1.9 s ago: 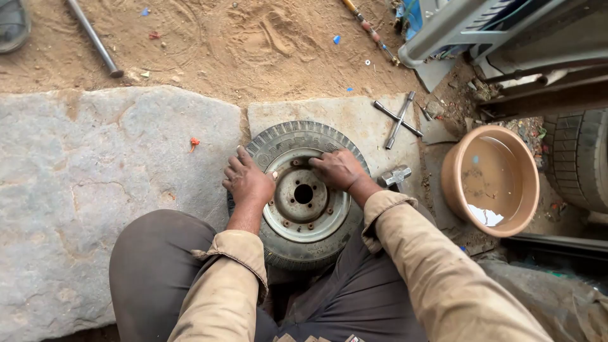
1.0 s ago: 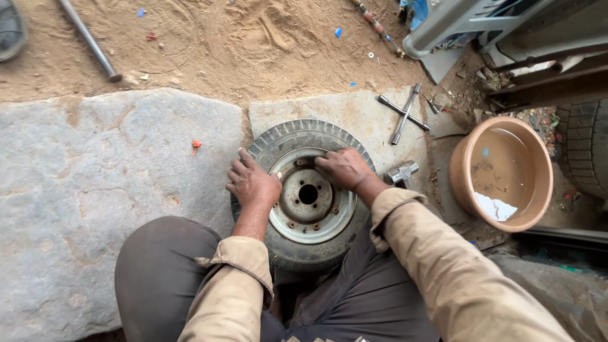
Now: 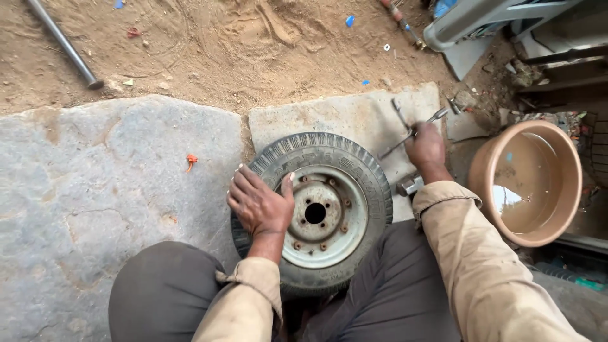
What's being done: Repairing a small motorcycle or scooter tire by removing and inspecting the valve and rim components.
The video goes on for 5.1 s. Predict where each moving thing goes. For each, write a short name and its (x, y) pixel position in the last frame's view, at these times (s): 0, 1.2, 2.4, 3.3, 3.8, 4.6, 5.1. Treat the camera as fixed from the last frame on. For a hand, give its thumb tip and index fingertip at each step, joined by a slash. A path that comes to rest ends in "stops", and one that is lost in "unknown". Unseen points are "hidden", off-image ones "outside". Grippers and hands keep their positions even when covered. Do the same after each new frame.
metal cross socket wrench: (412, 133) (385, 208) (366, 251) (351, 222) (363, 232) (358, 234) (346, 241)
left hand: (287, 177)/(237, 165) (401, 235)/(392, 210) (394, 233)/(378, 223) (292, 182)/(308, 201) (334, 194)/(339, 224) (344, 202)/(329, 211) (317, 185)/(311, 189)
right hand: (410, 137)/(413, 129) (365, 187)/(365, 183) (364, 228)/(376, 195) (342, 217)/(355, 228) (359, 222)/(371, 196) (345, 233)/(367, 218) (337, 226)/(355, 229)

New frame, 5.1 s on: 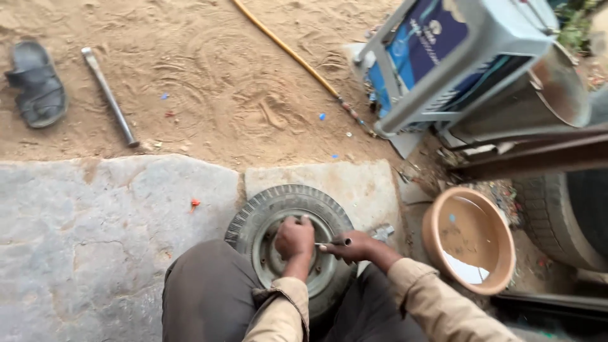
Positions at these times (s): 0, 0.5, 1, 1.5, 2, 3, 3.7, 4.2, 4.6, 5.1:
metal cross socket wrench: (329, 246) (336, 248) (339, 248) (315, 235) (291, 244) (288, 245) (275, 239) (277, 254) (280, 249) (277, 245)
left hand: (303, 215)/(299, 221) (333, 206)/(323, 207) (366, 210)/(355, 210) (299, 200)/(289, 197) (259, 229)/(252, 231) (288, 232)/(274, 239) (263, 227)/(266, 242) (241, 229)/(241, 250) (220, 220)/(217, 235) (254, 238)/(259, 254)
right hand: (322, 247)/(338, 253) (325, 252)/(339, 268) (336, 249)/(332, 263) (313, 235)/(314, 232) (281, 242)/(284, 243) (280, 251)/(290, 227) (278, 251)/(272, 211) (266, 265)/(286, 277) (273, 260)/(292, 264) (279, 260)/(262, 229)

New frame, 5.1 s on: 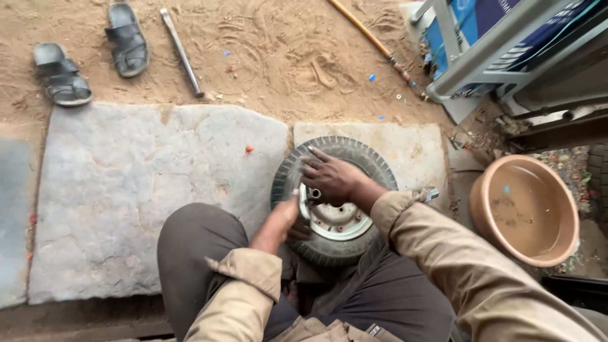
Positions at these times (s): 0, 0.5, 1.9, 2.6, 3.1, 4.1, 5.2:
metal cross socket wrench: (313, 195) (320, 200) (315, 201) (310, 206) (306, 210) (315, 205) (324, 208)
left hand: (291, 187)/(294, 203) (310, 188)/(322, 217) (283, 190)/(312, 207) (277, 178)/(268, 188) (305, 181)/(299, 170) (292, 178)/(282, 187) (307, 214)/(299, 218)
right hand: (313, 206)/(301, 177) (312, 205)/(311, 172) (313, 207)/(311, 177) (301, 213)/(326, 228) (303, 209)/(306, 214) (304, 206)/(329, 205) (327, 209)/(318, 188)

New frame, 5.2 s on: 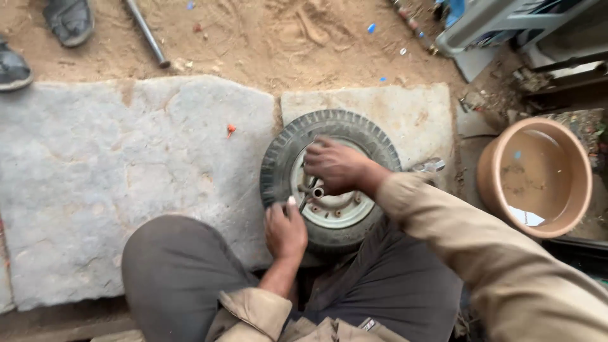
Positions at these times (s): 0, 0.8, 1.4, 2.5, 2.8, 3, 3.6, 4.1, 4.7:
metal cross socket wrench: (313, 190) (309, 201) (312, 195) (302, 196) (303, 184) (321, 177) (367, 176) stops
left hand: (295, 198)/(287, 201) (281, 146)/(273, 161) (361, 128)/(348, 130) (268, 138)/(266, 149) (287, 145)/(274, 153) (294, 146)/(282, 152) (341, 160)/(335, 162) (332, 153)/(328, 159) (335, 146)/(330, 158)
right hand: (317, 191)/(307, 168) (298, 208)/(320, 216) (288, 218)/(293, 221) (290, 205)/(318, 204) (294, 198)/(309, 190) (315, 187)/(315, 181) (365, 182)/(362, 175) (349, 188)/(366, 177) (350, 187)/(362, 182)

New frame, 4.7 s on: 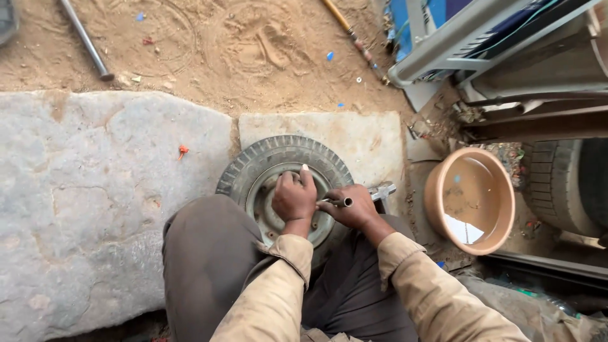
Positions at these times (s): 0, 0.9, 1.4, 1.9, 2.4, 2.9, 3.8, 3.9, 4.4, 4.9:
metal cross socket wrench: (332, 201) (324, 174) (325, 171) (327, 173) (329, 171) (326, 173) (331, 183) (333, 180) (323, 176) (331, 177)
left hand: (304, 167)/(297, 178) (293, 159)/(281, 160) (344, 176)/(337, 163) (320, 174)/(338, 190) (283, 145)/(271, 149) (251, 125)/(261, 151) (288, 150)/(290, 178) (284, 153)/(288, 176) (259, 146)/(270, 167) (261, 143)/(267, 161)
right hand: (317, 208)/(329, 204) (321, 178)/(321, 167) (326, 182)/(330, 179) (336, 171)/(309, 155) (339, 170)/(348, 146) (323, 170)/(342, 182) (326, 182)/(338, 146) (323, 183)/(335, 162) (318, 205)/(341, 190) (328, 174)/(341, 190)

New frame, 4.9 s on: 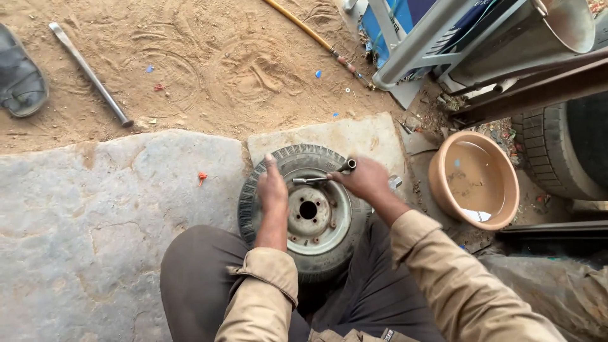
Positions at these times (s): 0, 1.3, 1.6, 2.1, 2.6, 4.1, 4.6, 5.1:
metal cross socket wrench: (333, 176) (330, 177) (333, 181) (341, 186) (336, 182) (331, 192) (329, 185) (325, 185)
left hand: (265, 156)/(273, 173) (308, 170)/(302, 184) (299, 169)/(301, 178) (354, 146)/(341, 147) (328, 167)/(321, 168) (304, 179)/(302, 183) (309, 170)/(304, 181) (301, 176)/(302, 187)
right hand: (329, 174)/(344, 187) (322, 188)/(335, 172) (327, 194)/(342, 179) (333, 185)/(338, 193) (332, 189)/(331, 180) (325, 208)/(338, 185) (321, 194)/(322, 186) (322, 193)/(319, 183)

